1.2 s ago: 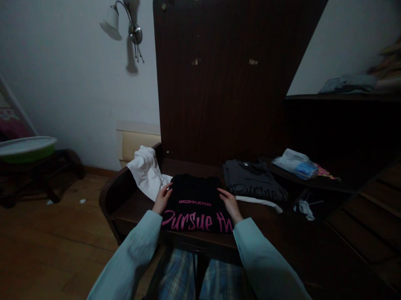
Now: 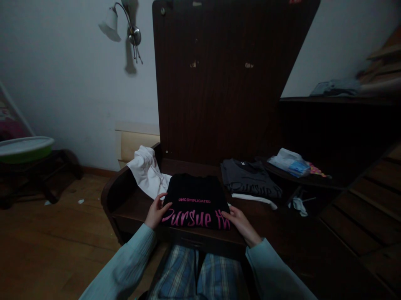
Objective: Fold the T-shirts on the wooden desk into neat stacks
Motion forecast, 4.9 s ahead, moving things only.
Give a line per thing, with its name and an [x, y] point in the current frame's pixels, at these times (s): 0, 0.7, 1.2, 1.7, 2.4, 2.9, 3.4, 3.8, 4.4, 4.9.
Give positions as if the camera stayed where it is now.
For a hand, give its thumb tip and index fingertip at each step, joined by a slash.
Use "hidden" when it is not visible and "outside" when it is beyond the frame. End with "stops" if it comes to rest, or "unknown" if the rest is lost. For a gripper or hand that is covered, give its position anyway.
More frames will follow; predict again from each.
left hand: [173, 203]/[168, 194] [166, 210]/[165, 202] [169, 217]/[164, 198] [169, 215]/[165, 203] [165, 205]/[163, 198] [178, 177]/[174, 170] [177, 178]/[176, 172] [174, 172]/[176, 174] [176, 176]/[171, 177] [172, 179]/[169, 181]
right hand: [221, 212]/[218, 209] [227, 219]/[226, 215] [225, 223]/[222, 216] [226, 220]/[225, 216] [227, 213]/[227, 210] [215, 180]/[215, 176] [212, 183]/[211, 177] [211, 183]/[211, 176] [213, 183]/[213, 177] [215, 188]/[217, 184]

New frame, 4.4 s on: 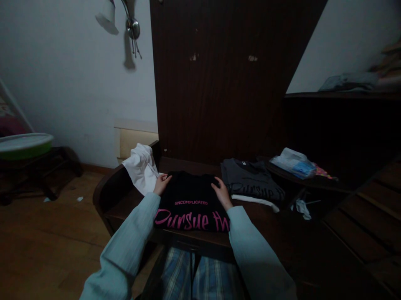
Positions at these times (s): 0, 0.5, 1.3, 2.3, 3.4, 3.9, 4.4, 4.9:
black T-shirt with pink lettering: [192, 203] [191, 204] [192, 204] [189, 205] [249, 167] [255, 174] [255, 177] [250, 178]
left hand: [174, 176]/[169, 176] [170, 179]/[166, 181] [173, 185]/[168, 186] [170, 182]/[169, 178] [217, 158]/[220, 146] [243, 174]/[237, 165] [244, 192]/[250, 185] [243, 191]/[246, 185]
right hand: [212, 184]/[213, 178] [214, 189]/[216, 184] [211, 193]/[210, 191] [210, 196]/[213, 192] [273, 159]/[268, 148] [273, 177]/[265, 169] [267, 180]/[261, 174] [255, 172]/[251, 163]

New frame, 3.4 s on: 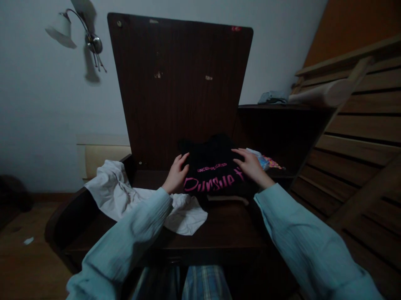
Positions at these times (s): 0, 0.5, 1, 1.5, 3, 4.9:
black T-shirt with pink lettering: [212, 169] [223, 175] [224, 177] [220, 179] [224, 179] [224, 179]
white T-shirt: [132, 199] [132, 199] [132, 199] [132, 199] [156, 207] [150, 202]
left hand: [187, 165]/[189, 153] [215, 176]/[209, 168] [218, 192]/[223, 185] [217, 191]/[219, 186] [154, 207]/[156, 202] unknown
right hand: [233, 160]/[229, 151] [240, 174]/[233, 168] [237, 177]/[231, 173] [226, 172]/[222, 164] [215, 175]/[211, 174] [192, 190]/[191, 193]

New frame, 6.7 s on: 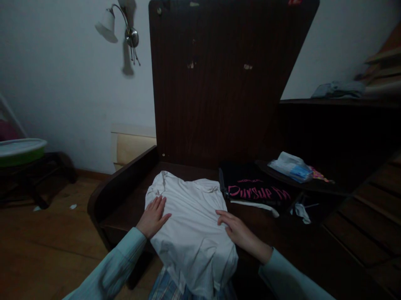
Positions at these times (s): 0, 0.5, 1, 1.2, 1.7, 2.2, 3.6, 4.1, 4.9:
white T-shirt: [190, 226] [187, 225] [187, 228] [184, 231] [178, 235] [184, 233] [189, 223] [185, 228] [187, 230]
left hand: [169, 214]/[166, 199] [154, 214]/[152, 199] [150, 211]/[151, 199] [147, 215]/[149, 210] [167, 221]/[170, 208] [158, 190]/[155, 182] [176, 209]/[177, 197] [143, 199]/[142, 197] [163, 198]/[164, 193]
right hand: [232, 232]/[219, 229] [231, 222]/[233, 218] [236, 221]/[234, 217] [229, 216]/[226, 208] [206, 243]/[201, 237] [215, 212]/[211, 204] [209, 175]/[215, 165] [180, 206]/[180, 196] [183, 209]/[179, 198]

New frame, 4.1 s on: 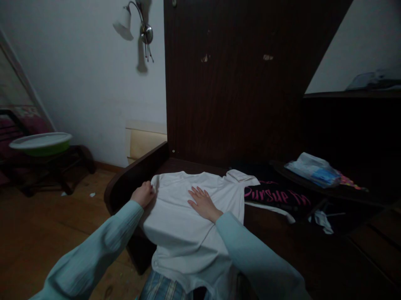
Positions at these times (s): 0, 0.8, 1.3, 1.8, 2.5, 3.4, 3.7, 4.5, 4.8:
left hand: [154, 192]/[153, 190] [172, 192]/[173, 188] [169, 192]/[165, 193] [153, 217]/[162, 208] [141, 200]/[148, 199] [165, 180]/[163, 181] [162, 176]/[161, 174] [169, 194]/[166, 199] [159, 213]/[166, 199]
right hand: [189, 202]/[188, 192] [191, 205]/[188, 194] [191, 205]/[188, 194] [191, 205]/[188, 194] [189, 203]/[188, 194] [189, 203]/[188, 194] [188, 202]/[187, 192] [177, 191]/[174, 187] [179, 189]/[176, 191]

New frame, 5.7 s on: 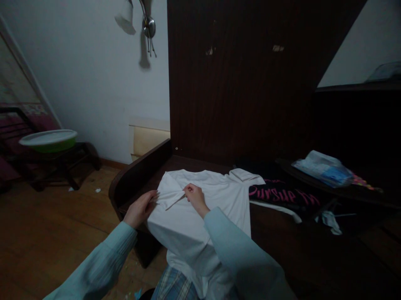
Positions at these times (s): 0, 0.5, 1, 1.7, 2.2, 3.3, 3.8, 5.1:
white T-shirt: [197, 224] [198, 224] [196, 224] [190, 218] [191, 221] [194, 224] [192, 224] [190, 221]
left hand: [153, 204]/[159, 197] [161, 205]/[165, 200] [173, 198]/[173, 199] [174, 187]/[174, 179] [208, 195]/[209, 185] [196, 186]/[195, 171] [197, 185]/[203, 180] [205, 191]/[204, 185]
right hand: [186, 189]/[183, 192] [186, 190]/[183, 192] [189, 187]/[188, 186] [195, 185]/[194, 182] [228, 189]/[225, 189] [226, 202]/[222, 197] [229, 201]/[225, 197] [228, 201]/[220, 200]

